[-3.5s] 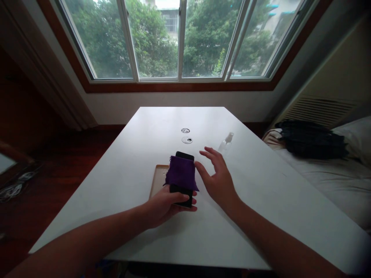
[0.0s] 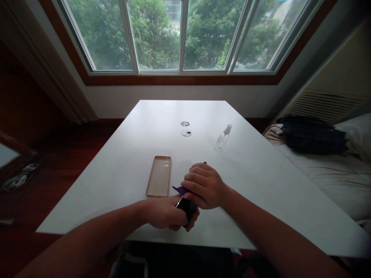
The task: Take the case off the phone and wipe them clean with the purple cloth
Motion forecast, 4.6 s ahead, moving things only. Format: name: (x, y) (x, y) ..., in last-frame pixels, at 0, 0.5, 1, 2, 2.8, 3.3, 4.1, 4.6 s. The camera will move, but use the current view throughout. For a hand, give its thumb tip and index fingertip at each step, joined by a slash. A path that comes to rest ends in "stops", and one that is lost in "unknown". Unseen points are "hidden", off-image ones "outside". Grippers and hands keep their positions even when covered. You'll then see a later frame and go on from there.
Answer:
cream smartphone with black screen: (190, 197) (194, 190) (193, 190) (193, 183) (192, 182) (193, 186) (194, 182) (198, 183)
purple cloth: (184, 189) (198, 182) (193, 183) (180, 188) (179, 190) (193, 181) (182, 192) (200, 172)
left hand: (186, 226)/(195, 224) (187, 219)/(196, 212) (187, 220)/(195, 214) (188, 212)/(184, 208) (184, 216)/(179, 212) (186, 213)/(190, 207) (189, 214)/(189, 207) (191, 213)/(198, 208)
right hand: (185, 196)/(184, 190) (191, 170)/(200, 178) (186, 172)/(193, 179) (182, 193)/(183, 191) (179, 194)/(186, 196) (191, 173)/(198, 182) (184, 184)/(192, 191) (201, 160)/(204, 171)

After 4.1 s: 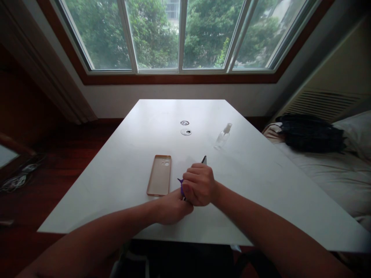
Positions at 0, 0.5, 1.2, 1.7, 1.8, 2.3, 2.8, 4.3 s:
cream smartphone with black screen: (194, 180) (198, 181) (186, 172) (178, 165) (179, 165) (179, 165) (181, 172) (188, 179)
purple cloth: (183, 189) (201, 170) (188, 150) (175, 148) (175, 148) (178, 151) (190, 162) (192, 174)
left hand: (190, 211)/(190, 204) (192, 210)/(199, 206) (193, 195)/(200, 185) (186, 179)/(190, 169) (187, 179)/(190, 169) (185, 175)/(190, 166) (175, 165)/(190, 176) (181, 169)/(174, 184)
right hand: (185, 182)/(193, 189) (202, 158)/(205, 169) (197, 163)/(197, 145) (193, 164)/(187, 159) (193, 163)/(187, 156) (196, 161)/(189, 154) (200, 167)/(190, 156) (185, 162)/(183, 169)

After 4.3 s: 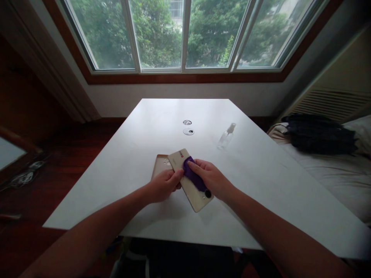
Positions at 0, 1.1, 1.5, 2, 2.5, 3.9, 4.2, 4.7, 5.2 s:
cream smartphone with black screen: (191, 179) (190, 157) (196, 166) (196, 165) (197, 167) (170, 166) (177, 165) (188, 161) (185, 169)
purple cloth: (194, 175) (194, 168) (201, 161) (201, 164) (200, 166) (175, 162) (182, 162) (189, 159) (180, 170)
left hand: (184, 169)/(176, 184) (183, 166)/(181, 182) (190, 176)/(183, 193) (191, 179)/(185, 196) (192, 181)/(185, 199) (170, 153)/(174, 153) (179, 158)/(177, 154) (174, 155)/(181, 153) (181, 170)/(179, 163)
right hand: (188, 162)/(186, 169) (192, 163)/(187, 160) (200, 153)/(197, 153) (200, 160)/(193, 155) (199, 157)/(194, 157) (177, 190)/(188, 154) (188, 183)/(192, 152) (202, 167)/(200, 146) (196, 168)/(186, 157)

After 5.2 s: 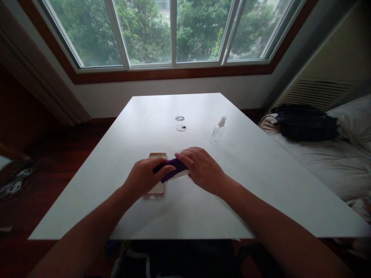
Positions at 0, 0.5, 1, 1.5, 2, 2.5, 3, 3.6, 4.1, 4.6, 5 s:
cream smartphone with black screen: (176, 167) (175, 167) (173, 173) (174, 170) (173, 183) (168, 176) (166, 180) (166, 177) stops
purple cloth: (171, 168) (168, 169) (167, 176) (163, 175) (170, 187) (164, 177) (163, 180) (167, 177) (167, 180) (164, 178) (163, 177)
left hand: (171, 168)/(170, 161) (171, 170)/(174, 152) (172, 173)/(169, 169) (169, 169)/(163, 169) (177, 178)/(171, 175) (172, 181)/(171, 164) (176, 179)/(160, 173) (181, 185)/(171, 169) (178, 180)/(166, 173) (176, 183)/(163, 171) (176, 183)/(162, 171)
right hand: (187, 165)/(175, 154) (187, 166)/(172, 156) (185, 168)/(173, 158) (194, 166)/(180, 155) (179, 185)/(166, 168) (181, 179)/(171, 163) (178, 181)/(169, 167) (173, 183)/(166, 166) (172, 180)/(165, 165) (178, 179)/(168, 162) (178, 179)/(170, 162)

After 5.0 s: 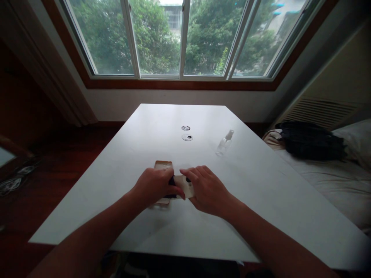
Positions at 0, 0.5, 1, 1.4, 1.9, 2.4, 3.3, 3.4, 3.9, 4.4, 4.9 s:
cream smartphone with black screen: (175, 187) (176, 187) (180, 177) (184, 167) (184, 171) (183, 171) (180, 174) (180, 175) (179, 174) (182, 170) (180, 175)
purple cloth: (171, 187) (169, 186) (163, 176) (166, 168) (168, 171) (167, 172) (164, 171) (164, 172) (164, 173) (168, 167) (164, 172)
left hand: (185, 194)/(170, 180) (182, 196)/(171, 181) (174, 167)/(167, 164) (165, 157)/(170, 159) (172, 163)/(170, 165) (172, 162)/(175, 162) (167, 158)/(170, 157) (166, 159)/(168, 154) (161, 157)/(157, 147) (168, 160)/(168, 156) (170, 161)/(172, 166)
right hand: (187, 190)/(180, 173) (187, 190)/(182, 172) (195, 182)/(191, 161) (199, 176)/(200, 154) (197, 181)/(197, 158) (196, 181)/(196, 158) (193, 185)/(192, 161) (193, 185)/(191, 161) (190, 189)/(191, 160) (193, 185)/(195, 158) (193, 186)/(190, 163)

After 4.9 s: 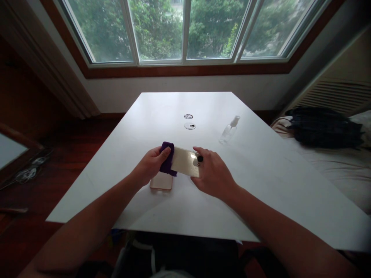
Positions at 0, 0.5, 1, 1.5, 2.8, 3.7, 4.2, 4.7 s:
cream smartphone with black screen: (183, 161) (179, 166) (185, 157) (180, 168) (182, 164) (189, 152) (185, 160) (185, 156)
left hand: (173, 148)/(175, 153) (172, 147)/(172, 152) (175, 150)/(175, 155) (173, 148)/(174, 152) (174, 148)/(175, 153) (177, 155)/(177, 154) (175, 151)/(176, 153) (175, 150)/(177, 150)
right hand: (196, 172)/(193, 149) (192, 175)/(189, 153) (197, 169)/(195, 149) (193, 177)/(189, 156) (195, 174)/(192, 151) (200, 167)/(203, 139) (197, 170)/(196, 147) (195, 170)/(198, 144)

